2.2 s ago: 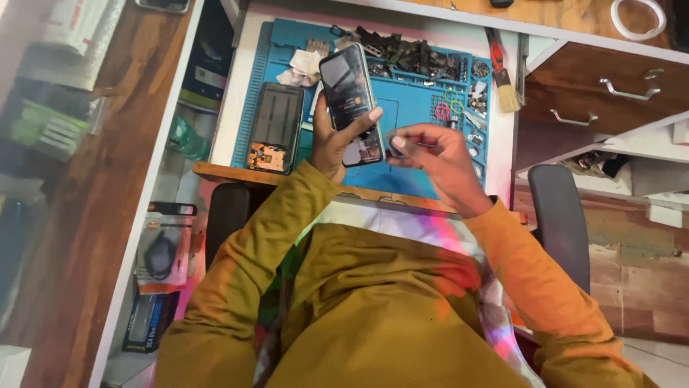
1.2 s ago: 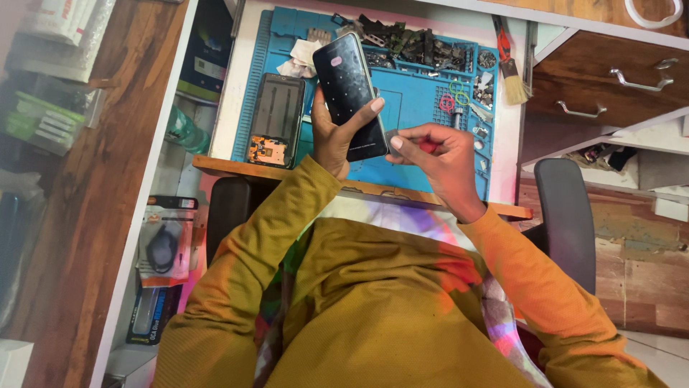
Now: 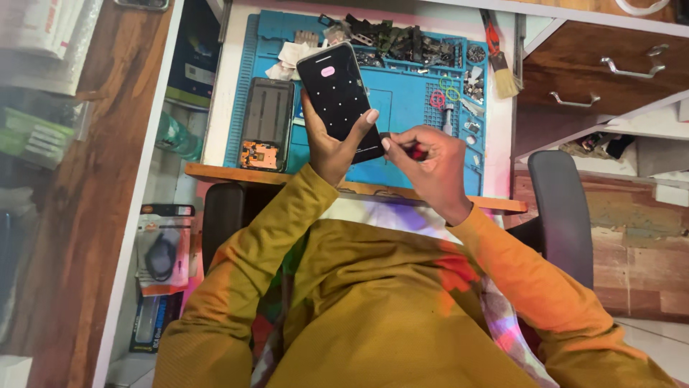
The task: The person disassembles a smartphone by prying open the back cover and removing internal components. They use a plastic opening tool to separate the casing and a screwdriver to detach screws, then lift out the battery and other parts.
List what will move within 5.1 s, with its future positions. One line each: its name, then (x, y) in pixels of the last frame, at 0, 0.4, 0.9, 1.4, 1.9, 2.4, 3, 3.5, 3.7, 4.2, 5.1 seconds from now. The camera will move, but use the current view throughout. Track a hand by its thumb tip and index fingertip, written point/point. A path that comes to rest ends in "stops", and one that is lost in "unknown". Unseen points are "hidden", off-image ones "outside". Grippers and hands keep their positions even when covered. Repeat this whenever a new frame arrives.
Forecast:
smartphone with mint-green frame: (340, 101) (340, 100) (343, 102) (341, 103) (339, 104) (336, 109) (330, 105) (325, 98) (325, 98) (327, 99) (330, 113)
left hand: (374, 116)/(324, 72) (372, 115)/(319, 73) (375, 117)/(332, 78) (369, 111)/(330, 71) (367, 109)/(329, 73) (367, 117)/(333, 84) (343, 98)/(333, 81) (337, 92)/(330, 75) (338, 91)/(329, 77) (343, 94)/(332, 81) (357, 112)/(329, 91)
right hand: (385, 141)/(390, 144) (387, 144)/(391, 144) (384, 151)/(388, 147) (387, 140)/(388, 137) (387, 141)/(390, 136) (380, 151)/(384, 145) (378, 144)/(376, 138) (378, 147)/(379, 136) (378, 145)/(378, 135) (378, 144)/(380, 135) (377, 150)/(377, 142)

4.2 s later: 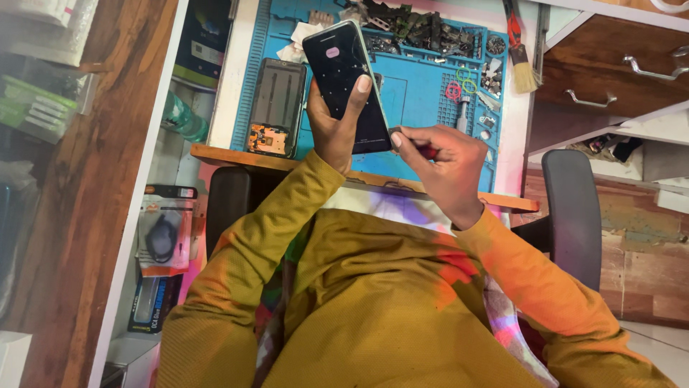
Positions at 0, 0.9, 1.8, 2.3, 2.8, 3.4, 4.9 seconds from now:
smartphone with mint-green frame: (347, 87) (350, 103) (355, 104) (359, 105) (359, 107) (368, 107) (374, 118)
left hand: (365, 83)/(353, 68) (378, 102)/(350, 79) (378, 104)/(355, 83) (384, 106)/(361, 83) (380, 107)/(362, 87) (389, 106)/(370, 79) (383, 100)/(384, 90)
right hand: (398, 137)/(400, 128) (397, 143)/(397, 135) (406, 134)/(411, 131) (406, 132)/(407, 129) (405, 134)/(410, 132) (403, 148)/(412, 152) (414, 134)/(417, 124)

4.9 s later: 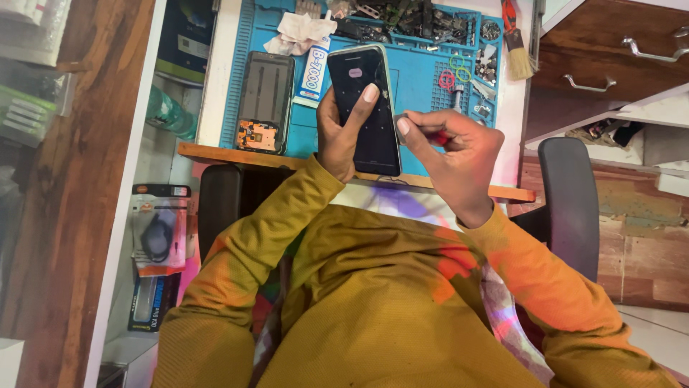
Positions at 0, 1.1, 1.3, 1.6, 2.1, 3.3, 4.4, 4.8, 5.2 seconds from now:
smartphone with mint-green frame: (364, 110) (365, 119) (365, 117) (369, 116) (301, 108) (355, 110) (379, 126) (381, 128) (385, 133)
small black opening pick: (397, 121) (401, 120) (402, 122) (400, 120) (398, 118) (412, 101) (417, 114) (422, 115) (427, 118)
left hand: (372, 91)/(373, 81) (383, 111)/(367, 91) (382, 106)/(373, 89) (383, 106)/(374, 87) (301, 106)/(325, 92) (330, 72)/(367, 92) (389, 104)/(387, 91) (395, 110)/(388, 93) (399, 116)/(388, 91)
right hand: (404, 126)/(407, 116) (406, 121)/(407, 116) (406, 125)/(406, 119) (409, 133)/(418, 125) (402, 119)/(399, 109) (419, 104)/(417, 94) (421, 118)/(426, 108) (424, 119)/(431, 116) (424, 125)/(436, 126)

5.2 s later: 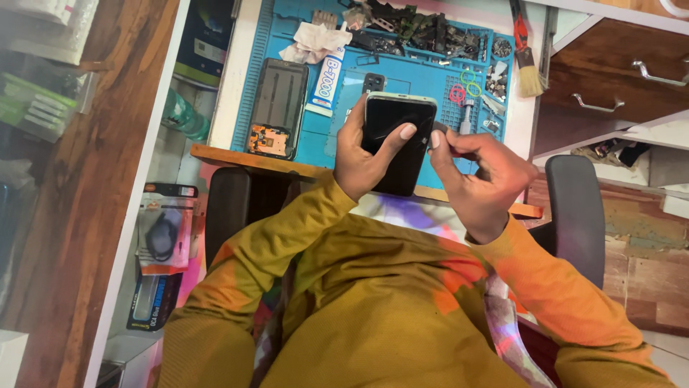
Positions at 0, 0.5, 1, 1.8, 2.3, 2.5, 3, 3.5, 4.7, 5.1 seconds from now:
left hand: (411, 126)/(400, 101) (416, 141)/(391, 118) (409, 141)/(389, 104) (402, 140)/(389, 118) (406, 140)/(393, 119) (406, 139)/(393, 118) (409, 148)/(389, 127) (410, 147)/(378, 131) (411, 141)/(385, 120) (410, 148)/(384, 133)
right hand: (436, 136)/(447, 137) (435, 132)/(448, 138) (441, 131)/(446, 133) (452, 136)/(453, 126) (444, 140)/(452, 126) (445, 140)/(454, 126) (443, 143)/(447, 129) (447, 149)/(440, 130) (444, 128)/(444, 117) (439, 142)/(440, 132)

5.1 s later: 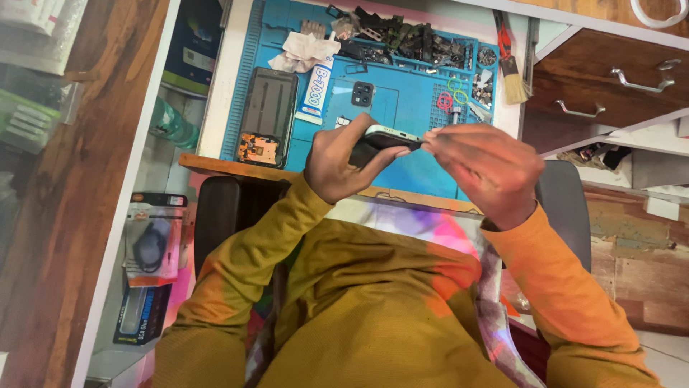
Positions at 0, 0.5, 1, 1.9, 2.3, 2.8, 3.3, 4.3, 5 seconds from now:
smartphone with mint-green frame: (385, 143) (390, 146) (394, 152) (395, 144) (392, 161) (396, 162) (397, 156) (398, 151) (394, 159)
small black opening pick: (424, 141) hidden hidden hidden (466, 136) (477, 131) (445, 133) hidden hidden
left hand: (403, 153)/(377, 138) (407, 156)/(378, 146) (410, 166)/(394, 136) (390, 131)/(373, 132) (394, 162)/(373, 148) (404, 161)/(384, 147) (407, 159)/(369, 152) (407, 155)/(374, 146) (404, 168)/(378, 151)
right hand: (431, 148)/(433, 138) (433, 145)/(429, 138) (473, 125)/(461, 135) (456, 135)/(468, 133) (465, 136)/(448, 124) (478, 127)/(479, 123) (454, 143)/(457, 121) (441, 143)/(440, 128) (422, 166)/(456, 143)

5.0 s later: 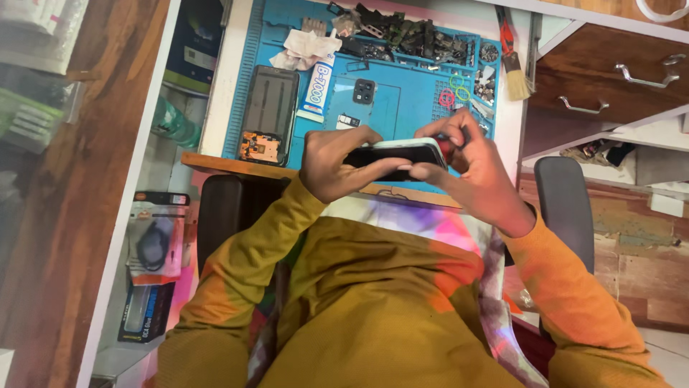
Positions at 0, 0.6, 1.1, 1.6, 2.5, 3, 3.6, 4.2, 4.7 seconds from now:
smartphone with mint-green frame: (393, 157) (418, 100) (346, 115) (344, 115) (342, 114) (342, 114) (335, 122) (344, 127) (345, 126)
small black opening pick: hidden (500, 119) (456, 126) (419, 139) (404, 145) (404, 144) (402, 154) hidden hidden
left hand: (403, 166)/(377, 149) (364, 109)/(350, 79) (359, 111)/(346, 97) (353, 111)/(338, 90) (358, 113)/(333, 85) (359, 113)/(330, 86) (364, 124)/(313, 89) (378, 136)/(316, 98) (366, 132)/(317, 99)
right hand: (421, 164)/(455, 141) (439, 130)/(480, 120) (433, 125)/(446, 127) (426, 139)/(421, 130) (410, 151)/(414, 136) (410, 152)/(415, 136) (407, 166)/(407, 156) (413, 166)/(412, 158) (410, 165)/(406, 154)

